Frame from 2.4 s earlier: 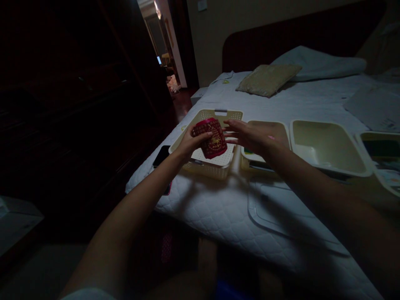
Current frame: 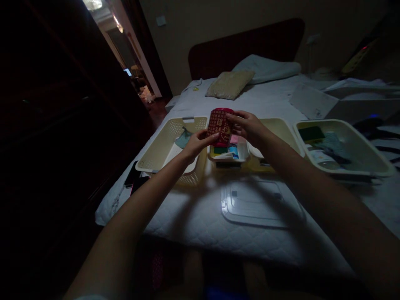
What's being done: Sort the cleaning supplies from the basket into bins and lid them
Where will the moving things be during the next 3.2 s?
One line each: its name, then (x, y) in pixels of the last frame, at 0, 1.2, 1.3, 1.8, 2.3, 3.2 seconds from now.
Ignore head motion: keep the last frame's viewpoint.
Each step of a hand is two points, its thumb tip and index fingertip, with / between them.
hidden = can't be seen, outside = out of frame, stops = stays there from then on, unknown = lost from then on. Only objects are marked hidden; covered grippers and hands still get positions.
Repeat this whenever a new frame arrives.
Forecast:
red canister with gold print: (220, 127) (285, 127) (284, 129) (270, 133) (262, 136) (257, 135)
left hand: (219, 134)/(218, 134) (270, 169)/(258, 170) (270, 174)/(259, 174) (270, 177)/(261, 176) (272, 174)/(263, 174) (271, 163)/(265, 163)
right hand: (223, 116)/(227, 116) (278, 122)/(287, 115) (277, 124)/(286, 116) (262, 134)/(271, 121) (256, 140)/(264, 128) (253, 137)/(257, 134)

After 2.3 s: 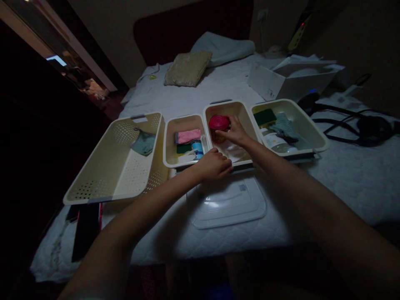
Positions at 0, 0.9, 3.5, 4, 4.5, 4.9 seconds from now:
teal cleaning cloth with loop: (143, 142) (143, 142) hidden (156, 150) (145, 142) (157, 150)
left hand: (233, 169)/(226, 169) (231, 158)/(227, 157) (118, 178)/(121, 173) (115, 178)/(119, 174) (96, 162)/(105, 161) (93, 154)/(98, 152)
right hand: (216, 132)/(222, 117) (214, 129)/(217, 124) unknown

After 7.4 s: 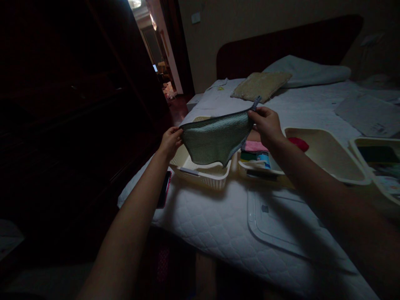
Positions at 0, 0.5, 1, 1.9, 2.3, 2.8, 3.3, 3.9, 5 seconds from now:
teal cleaning cloth with loop: (215, 139) (214, 143) (213, 146) (216, 155) (213, 152) (214, 147) (220, 130) (215, 135) (215, 139)
left hand: (184, 130)/(180, 129) (188, 130)/(186, 130) (197, 125)/(196, 129) (220, 142)/(220, 133) (210, 139)/(215, 132) (208, 126)/(203, 126) (220, 136)/(217, 129) (212, 126)/(209, 123) (208, 124)/(208, 129)
right hand: (248, 112)/(249, 113) (248, 118)/(252, 120) (232, 121)/(234, 124) (225, 146)/(210, 136) (226, 139)/(218, 134) (221, 130)/(224, 130) (226, 100)/(232, 105) (222, 118)/(218, 128) (229, 136)/(221, 126)

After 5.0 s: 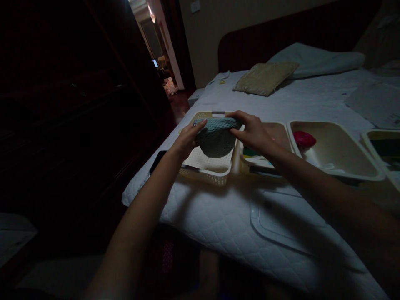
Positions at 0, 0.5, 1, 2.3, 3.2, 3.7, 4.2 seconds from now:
left hand: (208, 119)/(209, 124) (212, 127)/(208, 125) (211, 125)/(209, 125) (214, 138)/(211, 130) (205, 135)/(206, 134) (210, 143)/(206, 132) (212, 146)/(210, 135)
right hand: (231, 131)/(222, 121) (232, 121)/(233, 120) (226, 127)/(227, 125) (230, 137)/(230, 125) (235, 136)/(233, 135) (227, 138)/(231, 137) (230, 135)/(232, 128)

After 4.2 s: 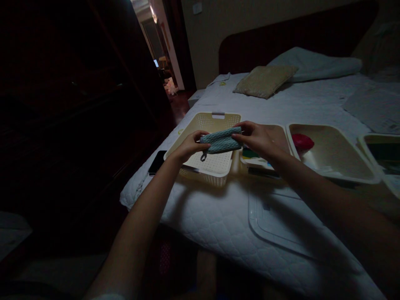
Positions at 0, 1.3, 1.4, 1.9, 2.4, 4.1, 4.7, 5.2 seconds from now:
teal cleaning cloth with loop: (222, 141) (350, 141) (350, 144) (330, 157) (324, 160) (323, 163) (316, 165) (316, 165)
left hand: (211, 147)/(210, 136) (319, 146)/(317, 137) (320, 152)/(320, 147) (302, 155)/(308, 157) (305, 157)/(310, 154) (314, 160)/(314, 162) (288, 170)/(292, 169) (278, 207)/(278, 205)
right hand: (230, 136)/(232, 129) (368, 131)/(372, 121) (366, 135)/(372, 126) (340, 150)/(338, 145) (326, 151)/(320, 146) unknown

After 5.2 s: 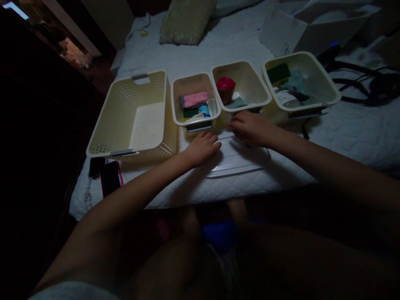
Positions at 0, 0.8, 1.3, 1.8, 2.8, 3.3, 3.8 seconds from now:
translucent plastic bin lid: (236, 153) (236, 153) (232, 155) (228, 159) (227, 159) (220, 146) (218, 90)
left hand: (215, 150)/(217, 148) (200, 149)/(200, 146) (197, 150)/(198, 144) (193, 156)/(195, 149) (190, 153)/(192, 151) (185, 133)/(185, 137) (179, 86)/(177, 89)
right hand: (234, 132)/(229, 131) (231, 136)/(231, 135) (231, 137)/(232, 135) (226, 137)/(227, 135) (226, 133)/(227, 135) (230, 117)/(228, 115) (242, 48)/(238, 48)

